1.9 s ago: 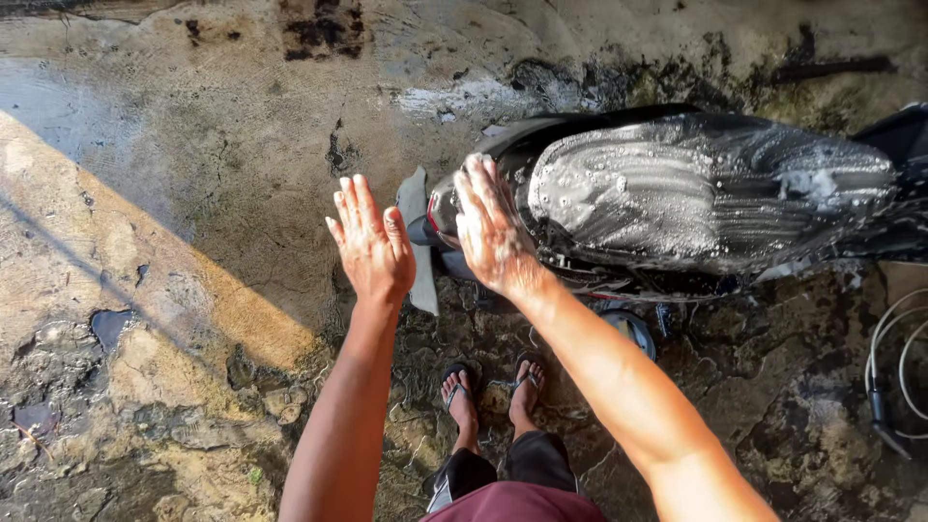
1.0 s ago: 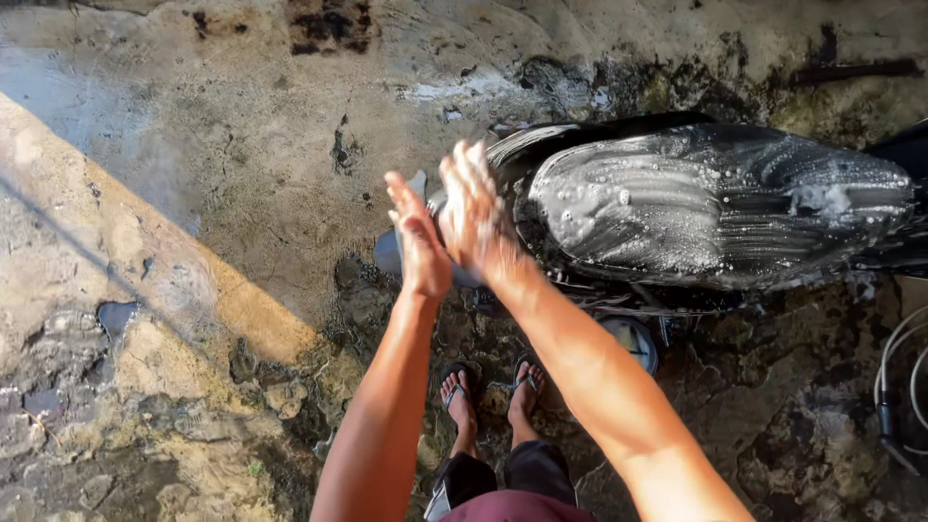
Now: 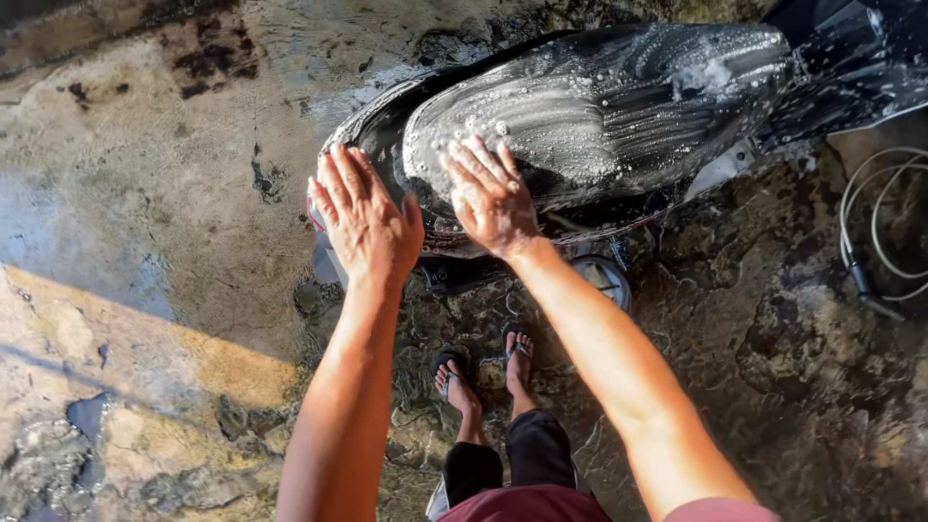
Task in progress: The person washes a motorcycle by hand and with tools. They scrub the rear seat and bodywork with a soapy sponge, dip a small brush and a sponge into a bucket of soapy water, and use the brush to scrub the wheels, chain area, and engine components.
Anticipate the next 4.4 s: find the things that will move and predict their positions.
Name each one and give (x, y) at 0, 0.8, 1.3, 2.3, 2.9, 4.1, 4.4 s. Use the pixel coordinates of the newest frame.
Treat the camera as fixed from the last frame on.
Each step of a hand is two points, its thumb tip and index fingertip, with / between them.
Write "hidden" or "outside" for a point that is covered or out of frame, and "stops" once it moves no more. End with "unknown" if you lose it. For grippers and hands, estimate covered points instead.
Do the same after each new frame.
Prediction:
soapy yellow sponge: hidden (490, 187) (482, 152) hidden hidden hidden hidden
left hand: (411, 196)/(354, 152) (407, 193)/(365, 150) (404, 198)/(364, 152) (480, 184)/(431, 149) (484, 177)/(435, 144) (626, 139)/(598, 92) (627, 139)/(604, 91)
right hand: (461, 185)/(453, 155) (487, 213)/(475, 188) (466, 171)/(464, 139) (602, 97)/(603, 108) (697, 56)/(716, 23) (737, 153)/(770, 97) (721, 135)/(750, 109)

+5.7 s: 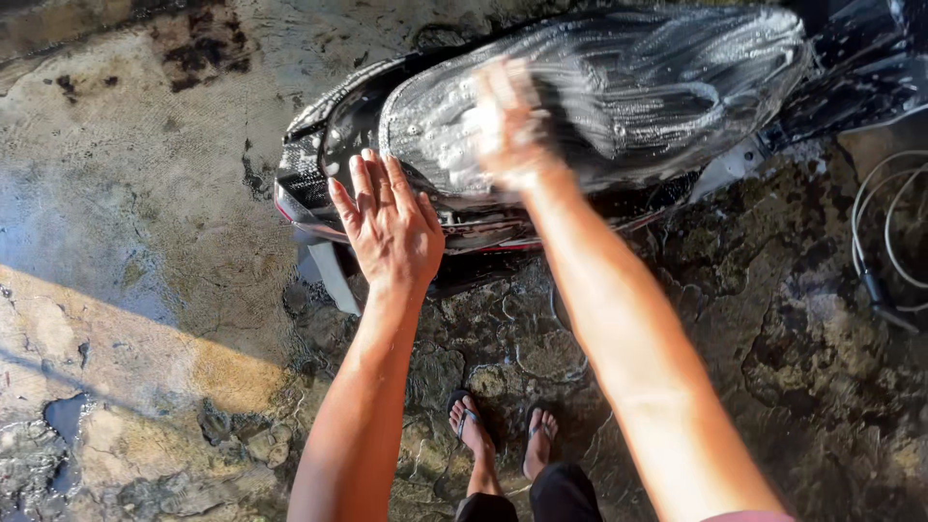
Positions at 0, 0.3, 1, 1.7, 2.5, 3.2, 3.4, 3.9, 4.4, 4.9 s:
dark round plastic bucket: (590, 298) (590, 298) (590, 298) (590, 298) (595, 298) (563, 314) (536, 319) (493, 320) (489, 319) (478, 327)
soapy yellow sponge: (490, 113) (539, 145) (638, 156) (702, 208) (594, 304) (560, 314) (538, 318) (496, 316) (474, 345) (474, 345)
small black brush with red collar: (591, 295) (591, 295) (591, 295) (591, 295) (591, 295) (591, 295) (591, 295) (591, 295) (591, 295) (493, 318)
left hand: (422, 195)/(385, 154) (426, 198)/(391, 162) (483, 258)/(441, 224) (592, 302)/(566, 289) (568, 321)/(560, 316) (533, 332)/(532, 324) (506, 335)/(506, 328) (467, 335)/(466, 323) (459, 332)/(459, 323) (453, 320)/(440, 303)
right hand: (487, 124)/(492, 80) (521, 144)/(516, 110) (613, 142)/(615, 116) (678, 220)/(686, 197) (584, 314)/(591, 299) (550, 331)/(554, 310) (531, 336)/(533, 317) (513, 324)/(510, 316) (479, 323)/(498, 331) (485, 320)/(493, 321)

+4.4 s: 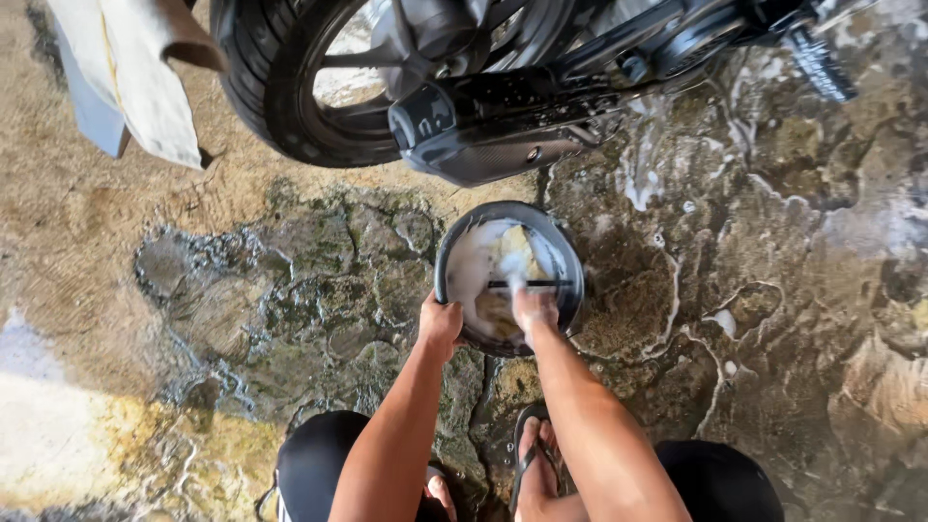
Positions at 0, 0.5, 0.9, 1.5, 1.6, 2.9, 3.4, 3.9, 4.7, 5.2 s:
small black brush with red collar: (519, 283) (517, 273) (536, 267) (564, 236) (579, 222) (658, 71) (617, 43) (645, 46) (559, 45) (513, 33)
left hand: (459, 306)/(457, 294) (453, 274)/(422, 249) (460, 289)/(435, 264) (456, 288)/(429, 261) (459, 290)/(432, 260) (466, 311)/(430, 271) (459, 309)/(425, 276) (454, 301)/(422, 270) (450, 295)/(421, 273) (441, 294)/(402, 263)
right hand: (496, 283)/(524, 298) (515, 268)/(524, 273) (540, 264)/(534, 265) (562, 242)/(553, 237) (580, 225)/(571, 218) (663, 64)/(661, 62) (608, 21)/(617, 40) (647, 14)/(645, 31) (569, 3)/(567, 22) outside/(514, 29)

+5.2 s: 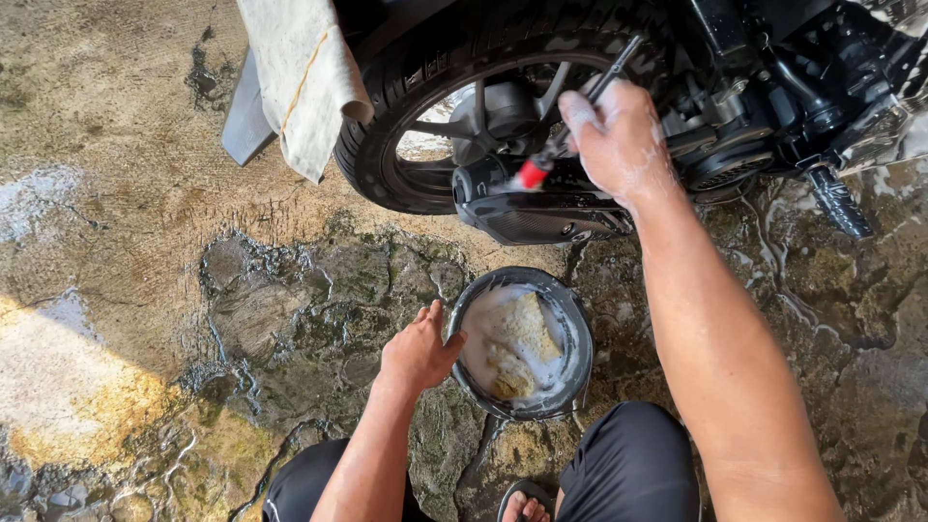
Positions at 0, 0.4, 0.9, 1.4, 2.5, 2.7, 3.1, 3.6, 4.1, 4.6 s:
small black brush with red collar: (571, 126) (565, 123) (599, 123) (690, 167) (692, 170) (710, 175) (737, 198) (717, 192) (763, 242) (760, 223)
left hand: (463, 333)/(434, 298) (465, 332)/(438, 301) (463, 333)/(435, 306) (480, 348)/(455, 321) (484, 351)/(451, 338) (482, 351)/(451, 336) (483, 353)/(449, 331) (480, 355)/(449, 331) (484, 353)/(452, 336) (490, 356)/(450, 326)
right hand: (570, 97)/(572, 124) (562, 96)/(572, 128) (597, 104)/(593, 131) (701, 157)/(693, 157) (698, 169)/(690, 165) (706, 175)/(699, 173) (750, 194)/(744, 191) (725, 192)/(720, 185) (760, 245)/(763, 242) (775, 237)/(752, 226)

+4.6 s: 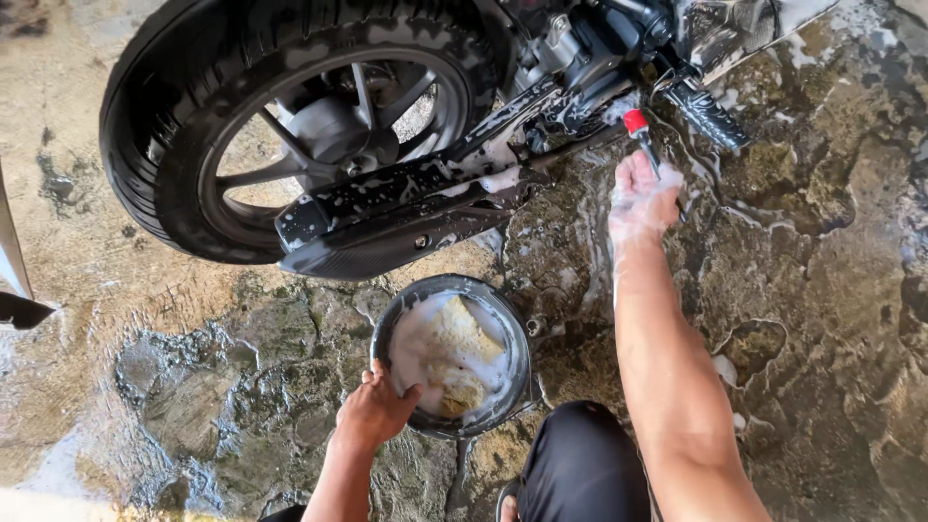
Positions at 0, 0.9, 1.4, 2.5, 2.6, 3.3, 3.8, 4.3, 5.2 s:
dark round plastic bucket: (451, 355) (451, 355) (453, 351) (549, 323) stops
small black brush with red collar: (650, 154) (637, 156) (631, 174) (586, 302) (620, 259) (650, 156) (656, 155) (636, 165) (651, 168)
left hand: (418, 382)/(374, 360) (405, 363)/(374, 368) (398, 382)/(400, 367) (502, 346)/(465, 323) (492, 351)/(459, 325) (471, 376)/(447, 340) stops
right hand: (667, 165)/(646, 158) (650, 165)/(650, 156) (648, 174)/(640, 173) (592, 293)/(584, 296) (633, 251)/(624, 254) (650, 167)/(652, 157) (659, 165)/(655, 162) (629, 173)/(631, 162) (642, 171)/(647, 171)

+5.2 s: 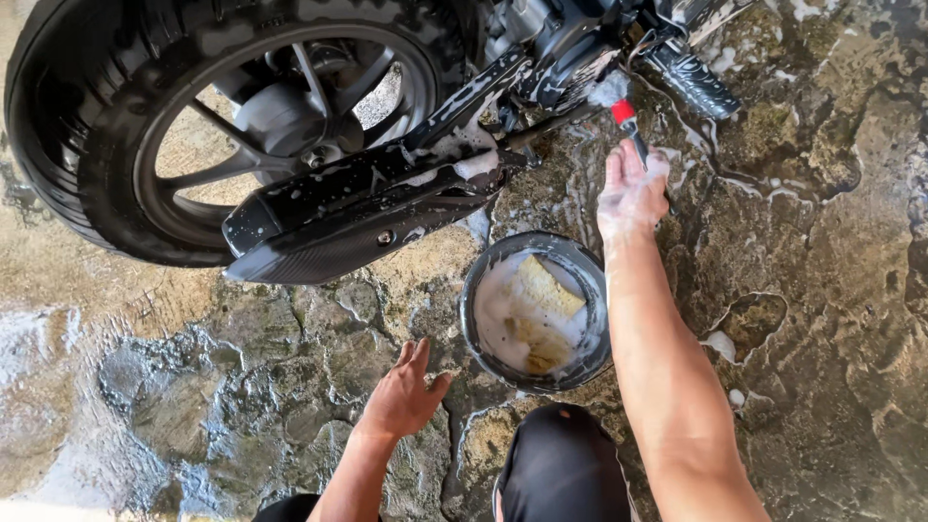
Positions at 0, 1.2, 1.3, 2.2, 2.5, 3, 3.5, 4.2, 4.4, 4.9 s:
dark round plastic bucket: (539, 312) (539, 312) (539, 312) (539, 312) (539, 312) (540, 311) (512, 317) (498, 313) stops
small black brush with red collar: (635, 142) (636, 134) (623, 137) (605, 160) (620, 150) (609, 158) (600, 222) (512, 310) (592, 246) (541, 153)
left hand: (451, 374)/(427, 338) (448, 376)/(421, 340) (449, 375)/(422, 340) (449, 375)/(423, 340) (467, 369)/(439, 338) (488, 344)/(476, 343) (450, 334)/(447, 325) (417, 311)/(417, 292) (418, 310)/(417, 294) (427, 302)/(421, 295)
right hand: (625, 146)/(631, 145) (646, 135)/(635, 131) (643, 136)/(633, 134) (624, 159)/(618, 153) (620, 157)/(615, 151) (614, 153)/(612, 150) (609, 215)/(601, 225) (512, 313)/(507, 307) (601, 240)/(596, 243) (558, 161)/(550, 160)

